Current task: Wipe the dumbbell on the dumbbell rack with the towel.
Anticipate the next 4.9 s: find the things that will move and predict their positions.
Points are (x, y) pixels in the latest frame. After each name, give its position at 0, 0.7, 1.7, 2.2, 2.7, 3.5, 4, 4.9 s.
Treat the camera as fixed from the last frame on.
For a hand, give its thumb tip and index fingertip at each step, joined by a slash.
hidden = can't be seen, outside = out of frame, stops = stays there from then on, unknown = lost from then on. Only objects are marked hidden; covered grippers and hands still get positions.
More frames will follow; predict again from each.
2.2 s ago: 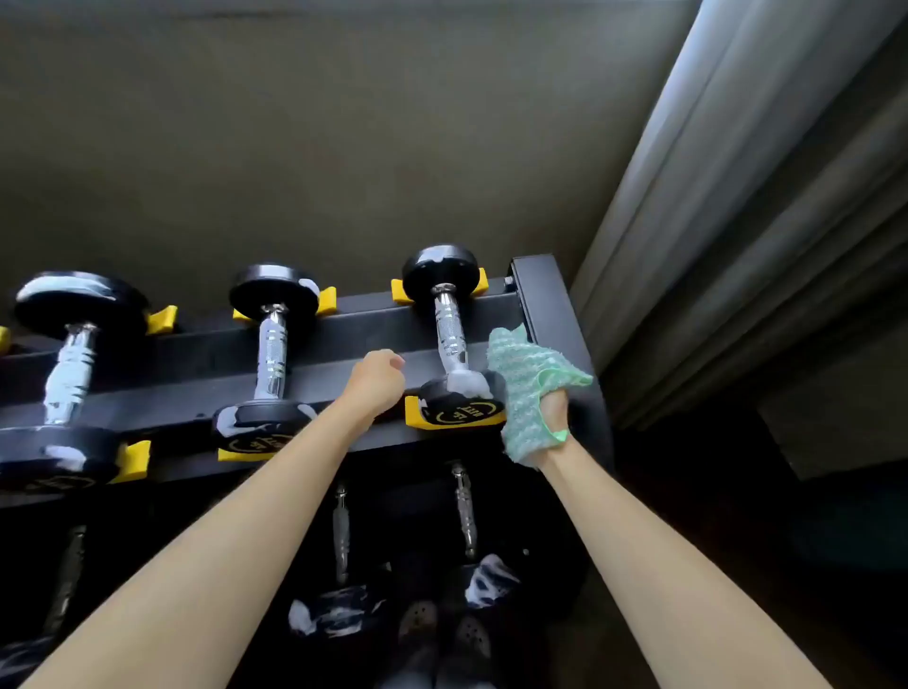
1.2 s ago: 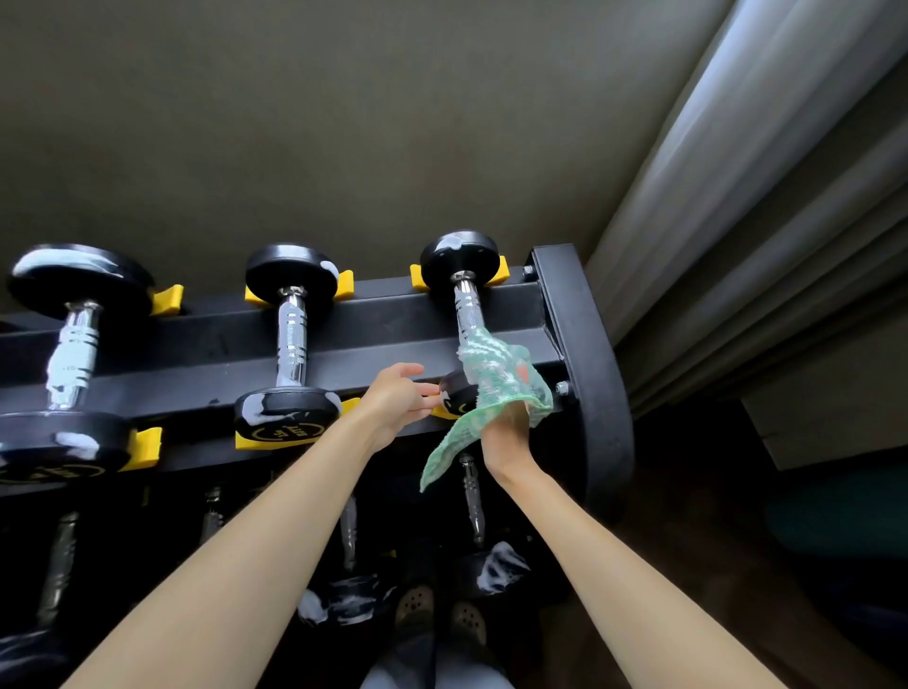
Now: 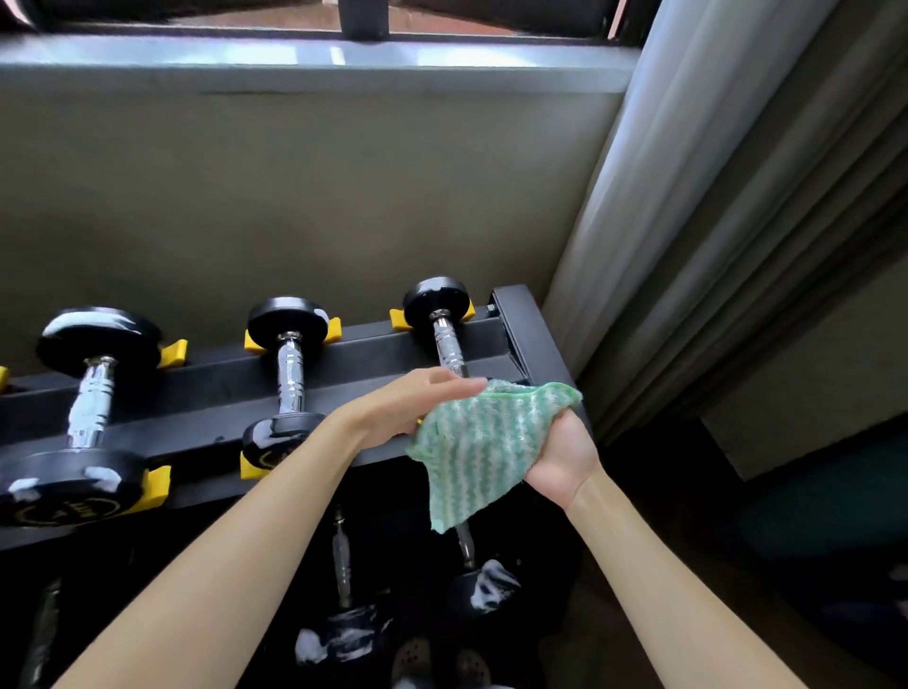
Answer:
green striped towel: (482, 440) (427, 443) (438, 428) (466, 399) (469, 382) (605, 392) (537, 388) (489, 376)
left hand: (490, 382)/(474, 409) (379, 418)/(375, 421) (418, 419)/(426, 404) (462, 398)/(451, 373) (508, 398)/(503, 378) (592, 361)/(601, 369) (437, 377)/(437, 360) (427, 408)/(424, 404)
right hand: (529, 390)/(483, 388) (436, 463)/(426, 465) (479, 442)/(464, 433) (513, 412)/(499, 405) (526, 413)/(510, 406) (628, 355)/(577, 370) (536, 377)/(539, 377) (490, 386)/(478, 389)

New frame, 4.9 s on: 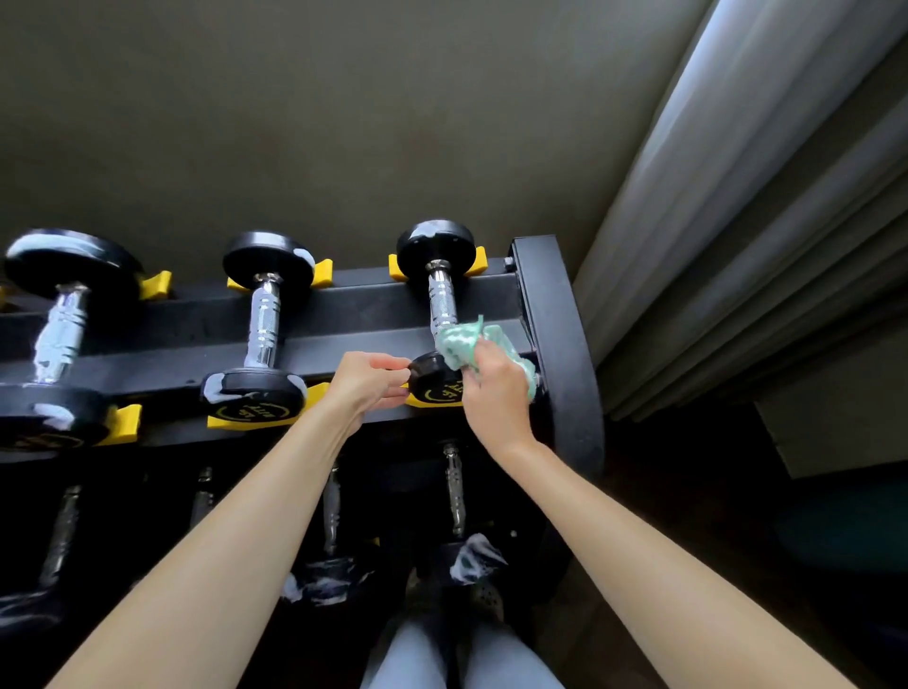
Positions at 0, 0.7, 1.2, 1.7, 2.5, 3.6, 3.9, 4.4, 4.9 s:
green striped towel: (480, 349) (535, 337) (500, 286) (471, 258) (458, 288) (465, 334) (465, 328) (477, 322) (513, 253)
left hand: (407, 377)/(407, 370) (465, 296)/(476, 315) (436, 280)/(422, 263) (385, 277)/(405, 274) (408, 304)/(429, 302) (412, 347)/(431, 359) (410, 345)/(422, 361) (426, 324)/(420, 329) (439, 192)/(447, 196)
right hand: (478, 361)/(464, 362) (566, 321)/(544, 305) (506, 308)/(500, 273) (506, 276)/(493, 266) (470, 317)/(457, 292) (485, 354)/(463, 343) (486, 346)/(484, 332) (493, 319)/(475, 318) (546, 263)/(526, 258)

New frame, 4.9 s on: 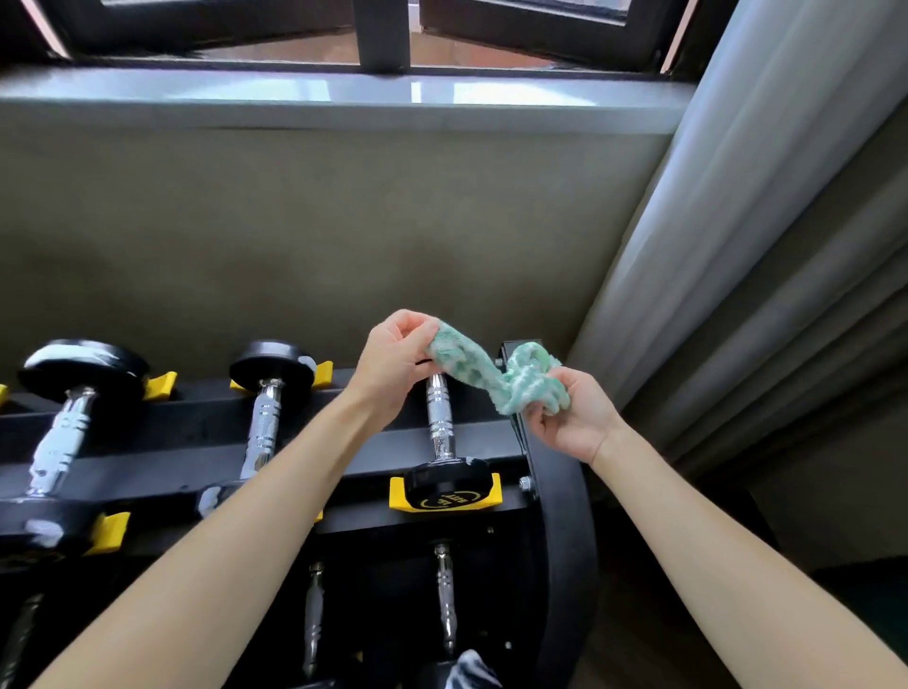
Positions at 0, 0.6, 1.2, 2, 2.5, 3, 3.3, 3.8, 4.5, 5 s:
green striped towel: (502, 376) (499, 376) (516, 369) (445, 365) (439, 375) (445, 419) (445, 439) (451, 438) (464, 482) (511, 546)
left hand: (436, 324)/(444, 330) (431, 300)/(440, 310) (490, 371)/(516, 375) (393, 369)/(408, 362) (403, 387)/(410, 393) (394, 434)/(395, 424) (394, 451)/(397, 441) (403, 457)/(402, 451) (423, 495)/(426, 493) (483, 543)/(460, 531)
right hand: (533, 385)/(515, 378) (523, 385)/(528, 375) (510, 361)/(493, 355) (482, 369)/(472, 364) (464, 389)/(475, 393) (463, 434)/(474, 435) (472, 454)/(483, 448) (481, 445)/(489, 435) (499, 502)/(498, 508) (544, 555)/(526, 533)

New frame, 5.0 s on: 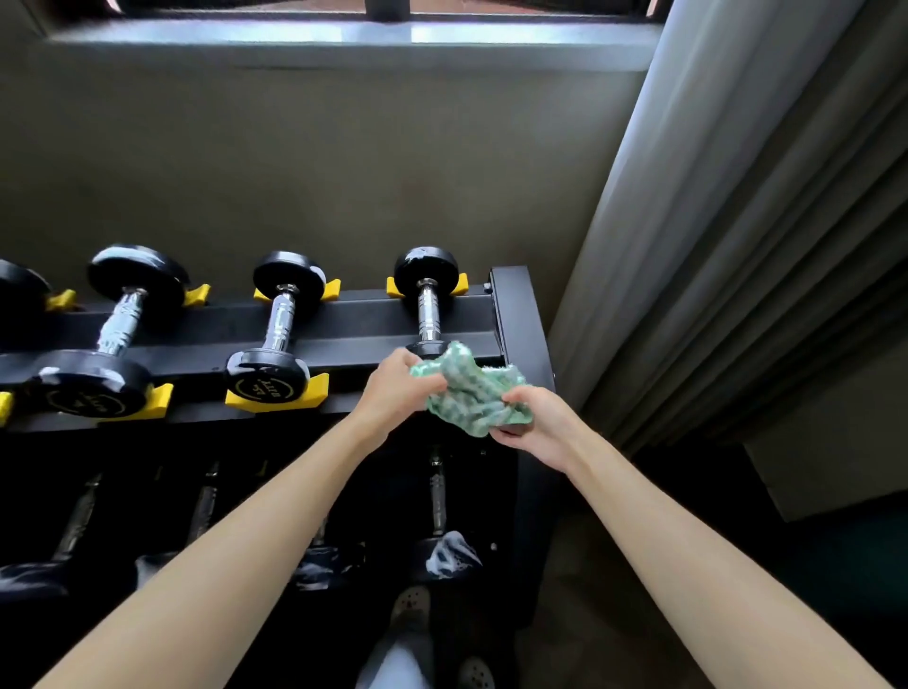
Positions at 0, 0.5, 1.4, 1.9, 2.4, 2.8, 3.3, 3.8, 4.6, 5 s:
green striped towel: (472, 392) (509, 371) (453, 369) (492, 327) (414, 340) (479, 327) (417, 286) (424, 327) (469, 271) (431, 235)
left hand: (447, 382)/(431, 375) (434, 367)/(463, 365) (381, 373)/(392, 361) (373, 331)/(385, 329) (383, 308)/(394, 306) (393, 313)/(405, 312) (380, 306)/(390, 304) (389, 314)/(397, 316) (379, 291)/(391, 281) (374, 297)/(393, 283)
right hand: (501, 404)/(488, 389) (497, 372)/(497, 361) (480, 399)/(450, 386) (499, 336)/(492, 318) (422, 349)/(418, 348) (488, 326)/(491, 324) (424, 294)/(435, 295) (434, 337)/(442, 327) (466, 273)/(466, 273) (435, 245)/(430, 249)

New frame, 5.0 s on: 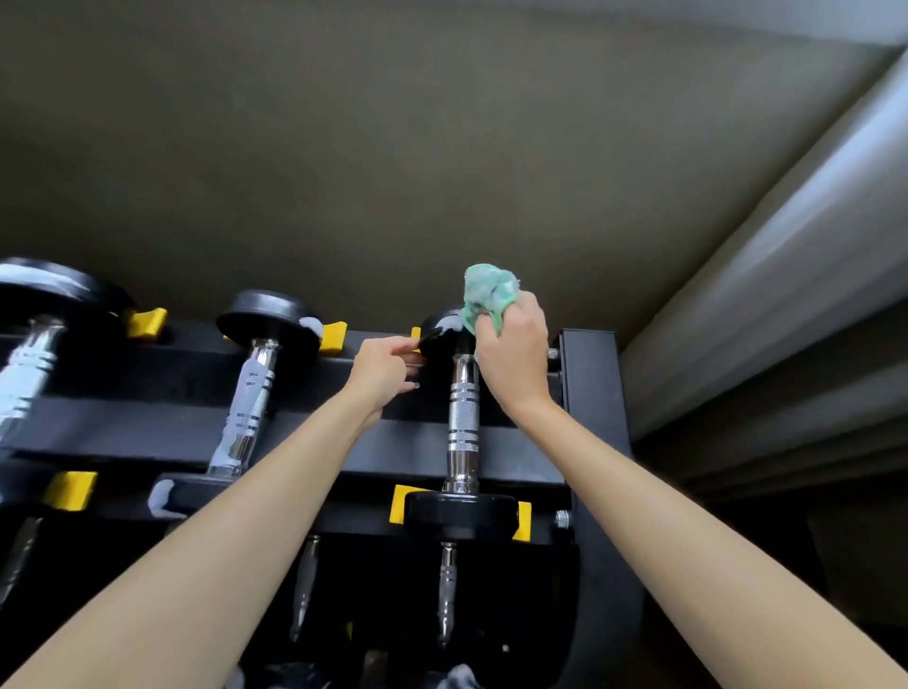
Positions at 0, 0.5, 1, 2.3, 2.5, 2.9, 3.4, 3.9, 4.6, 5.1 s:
green striped towel: (488, 297) (417, 319) (497, 329) (392, 325) (359, 330) (408, 334) (450, 349) (430, 343) (455, 301) (519, 302)
small black dumbbell with chrome handle: (464, 422) (464, 422) (464, 422) (464, 422) (464, 422) (492, 421) (499, 422) (478, 419) (463, 417) (466, 420)
left hand: (391, 368)/(420, 342) (372, 366)/(374, 342) (401, 356)/(395, 332) (384, 322)/(387, 300) (354, 319)/(343, 309) (400, 332)/(409, 325) (429, 357)/(452, 341) (412, 347)/(435, 329) (437, 306)/(464, 291) (507, 321)/(539, 268)
right hand: (492, 314)/(483, 319) (441, 309)/(436, 318) (520, 342)/(505, 344) (421, 347)/(428, 299) (472, 307)/(472, 277) (509, 348)/(506, 313) (531, 358)/(523, 313) (507, 352)/(497, 320) (480, 344)/(475, 310) (567, 266)/(508, 287)

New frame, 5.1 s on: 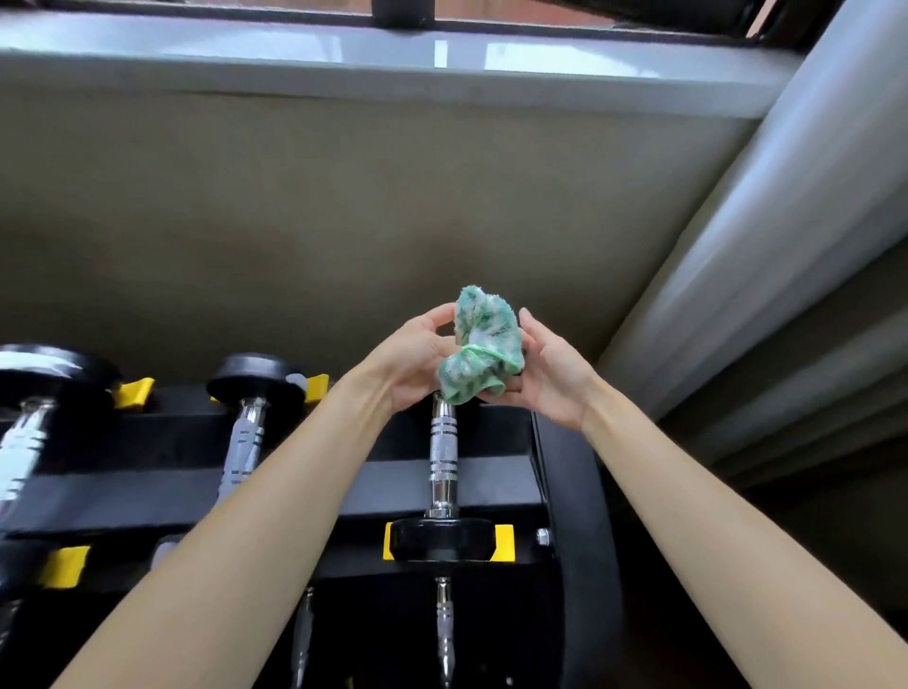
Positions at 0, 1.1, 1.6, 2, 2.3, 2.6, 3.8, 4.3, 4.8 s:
green striped towel: (481, 345) (532, 335) (523, 380) (468, 376) (467, 390) (504, 358) (453, 359) (464, 355) (474, 396)
small black dumbbell with chrome handle: (444, 453) (444, 453) (446, 454) (424, 453) (424, 453) (417, 456) (432, 452) stops
left hand: (473, 363)/(494, 316) (512, 340)/(520, 304) (457, 370)/(470, 341) (397, 382)/(398, 354) (396, 381)/(394, 352) (380, 389)/(384, 360) (401, 387)/(402, 358) (389, 396)/(391, 362) (388, 391)/(393, 361)
right hand: (518, 311)/(471, 333) (543, 334)/(541, 314) (521, 374)/(521, 353) (472, 373)/(467, 350) (468, 389)/(455, 368) (508, 349)/(513, 325) (445, 351)/(432, 336) (474, 360)/(467, 339) (475, 394)/(472, 386)

